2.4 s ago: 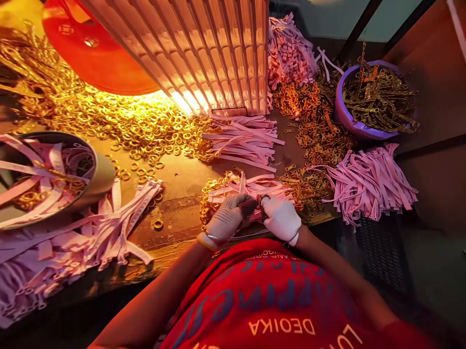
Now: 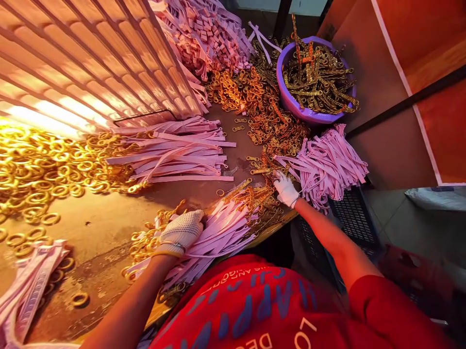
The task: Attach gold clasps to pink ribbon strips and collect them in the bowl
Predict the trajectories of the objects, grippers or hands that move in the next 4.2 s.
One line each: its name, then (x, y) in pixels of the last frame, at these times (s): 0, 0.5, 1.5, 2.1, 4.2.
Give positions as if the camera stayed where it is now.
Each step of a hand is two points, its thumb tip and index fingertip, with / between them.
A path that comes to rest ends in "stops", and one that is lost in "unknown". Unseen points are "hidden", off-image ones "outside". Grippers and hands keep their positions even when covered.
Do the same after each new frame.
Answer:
handful of gold rings: hidden (172, 225) (202, 235) hidden hidden
gold clasp: hidden (281, 155) (216, 219) (222, 227) (216, 235)
left hand: (199, 224)/(202, 224) (177, 209)/(183, 205) (205, 218)/(203, 215) (222, 238)/(216, 243) unknown
right hand: (280, 192)/(275, 183) (282, 161)/(280, 155) (206, 233)/(204, 219) (236, 238)/(227, 225) (218, 254)/(219, 244)

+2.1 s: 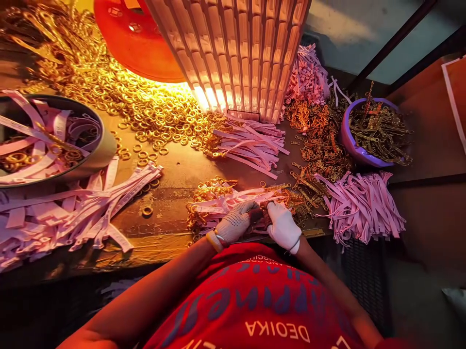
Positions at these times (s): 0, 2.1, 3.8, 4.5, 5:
pink ribbon strip: hidden (249, 223) (252, 194) hidden hidden
gold clasp: (264, 207) (258, 211) (290, 206) hidden hidden
right hand: (269, 222)/(265, 209) (254, 226)/(255, 219) (291, 208)/(294, 204) (305, 188)/(304, 185) unknown

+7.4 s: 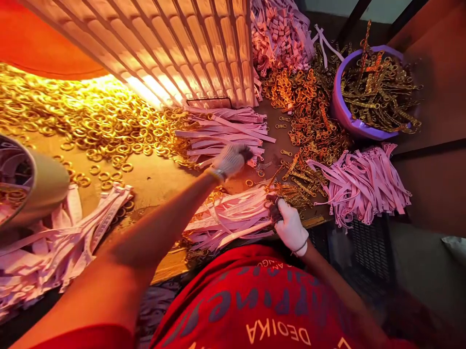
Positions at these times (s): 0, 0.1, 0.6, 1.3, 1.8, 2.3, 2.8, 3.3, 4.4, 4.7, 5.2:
handful of gold rings: hidden hidden hidden hidden hidden (225, 217) (226, 231) (226, 246) hidden hidden hidden
pink ribbon strip: (222, 152) (217, 180) (221, 209) (221, 218) (241, 225) hidden hidden hidden hidden hidden hidden
gold clasp: (272, 197) (267, 189) (248, 215) (251, 223) (274, 211) hidden hidden hidden hidden hidden hidden
gold clasp: hidden hidden hidden hidden hidden hidden (290, 169) (267, 190) (253, 221) (252, 219) (270, 193)
left hand: (254, 155)/(251, 160) (249, 183)/(243, 188) (246, 230)/(244, 229) (252, 238)/(245, 242) (221, 228)/(221, 229) (231, 201)/(239, 206) (237, 210)/(243, 208) (245, 222)/(249, 222) (247, 233)/(246, 228) (252, 224)/(244, 230) (237, 165)/(239, 161)
right hand: (271, 210)/(264, 200) (265, 208)/(255, 196) (258, 225)/(254, 218) (260, 233)/(258, 223) (274, 229)/(271, 223) (297, 178)/(295, 176) (297, 176)/(295, 173) (273, 208)/(266, 203) (266, 230)/(263, 223) (253, 231)/(261, 221) (273, 210)/(265, 201)

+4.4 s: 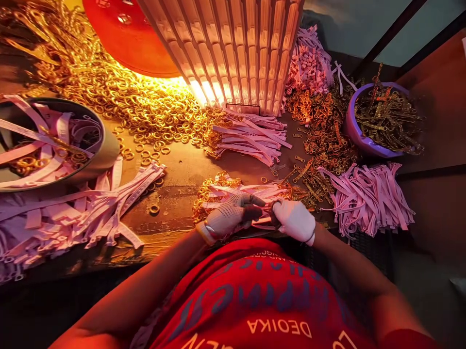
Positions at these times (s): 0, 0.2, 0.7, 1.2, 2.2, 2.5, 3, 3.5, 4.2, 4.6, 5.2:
pink ribbon strip: hidden hidden (241, 149) (230, 162) (253, 188) (234, 191) (257, 200) hidden hidden hidden hidden
gold clasp: (269, 207) (268, 205) (283, 188) (272, 188) (283, 196) (257, 200) (275, 199) hidden hidden hidden hidden
gold clasp: hidden hidden hidden hidden hidden hidden hidden hidden (290, 178) (285, 191) (287, 182)
left hand: (266, 212)/(263, 211) (271, 204)/(262, 210) (257, 162)/(258, 159) (248, 169)/(244, 171) (273, 207)/(270, 209) (253, 208)/(253, 214) (244, 200)/(247, 203) (251, 191)/(258, 189) (258, 181)/(253, 189) (272, 179)/(274, 179) (282, 177)/(279, 180)
right hand: (277, 218)/(275, 213) (266, 217)/(274, 210) (284, 203)/(277, 195) (271, 198)/(264, 189) (289, 205)/(281, 195) (266, 210)/(264, 202) (273, 211)/(275, 207) (303, 185)/(298, 183) (297, 188)/(291, 180) (287, 209)/(284, 203) (282, 211)/(280, 202)

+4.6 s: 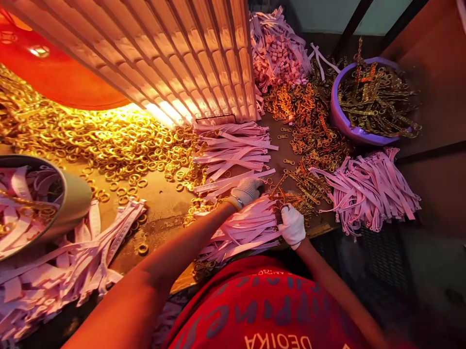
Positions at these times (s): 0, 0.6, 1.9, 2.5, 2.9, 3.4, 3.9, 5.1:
pink ribbon strip: hidden hidden hidden hidden hidden (245, 189) (231, 182) (243, 233)
gold clasp: (279, 201) (281, 189) (283, 193) (282, 205) (276, 228) (270, 228) (274, 226) (261, 239)
left hand: (263, 190)/(266, 189) (274, 185)/(272, 188) (277, 188)/(276, 188) (277, 227)/(270, 235) (274, 239)/(266, 245) (269, 229)/(263, 236) (253, 177)/(250, 175) (258, 254)/(253, 262)
right hand: (284, 220)/(281, 213) (280, 222)/(277, 212) (275, 214)/(274, 206) (278, 223)/(270, 215) (273, 240)/(275, 235) (272, 242)/(271, 234) (274, 236)/(268, 231) (269, 251)/(263, 237)

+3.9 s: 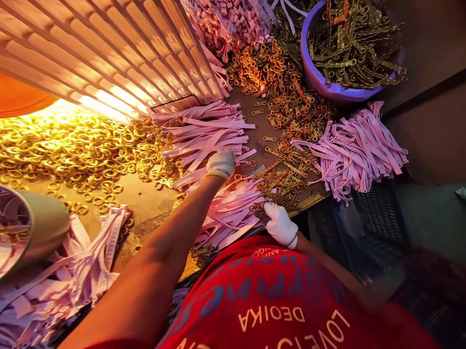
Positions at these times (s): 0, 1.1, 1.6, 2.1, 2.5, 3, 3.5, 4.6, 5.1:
handful of gold rings: hidden hidden hidden hidden (222, 228) (222, 238) hidden hidden hidden
pink ribbon strip: (208, 171) (217, 218) (219, 215) (225, 201) hidden hidden hidden hidden hidden
pink ribbon strip: hidden hidden hidden hidden hidden (207, 180) (207, 180) (213, 175) (199, 202)
gold clasp: (260, 206) (244, 220) (246, 224) (278, 183) hidden hidden hidden hidden hidden
gold clasp: hidden hidden hidden hidden (279, 152) (285, 153) (243, 220) (273, 194) (240, 205)
left hand: (233, 161)/(230, 160) (242, 234)/(240, 242) (245, 239)/(245, 244) (192, 220)/(197, 217) (222, 203)/(239, 204) (231, 216)/(230, 225) (240, 224)/(236, 235) (249, 164)/(245, 159) (234, 210)/(229, 223)
right hand: (261, 215)/(255, 212) (255, 229)/(248, 218) (260, 234)/(255, 225) (278, 189)/(280, 187) (288, 164)/(286, 162) (282, 166)/(280, 163) (253, 224)/(251, 218) (275, 206)/(269, 198) (250, 216)/(246, 209)

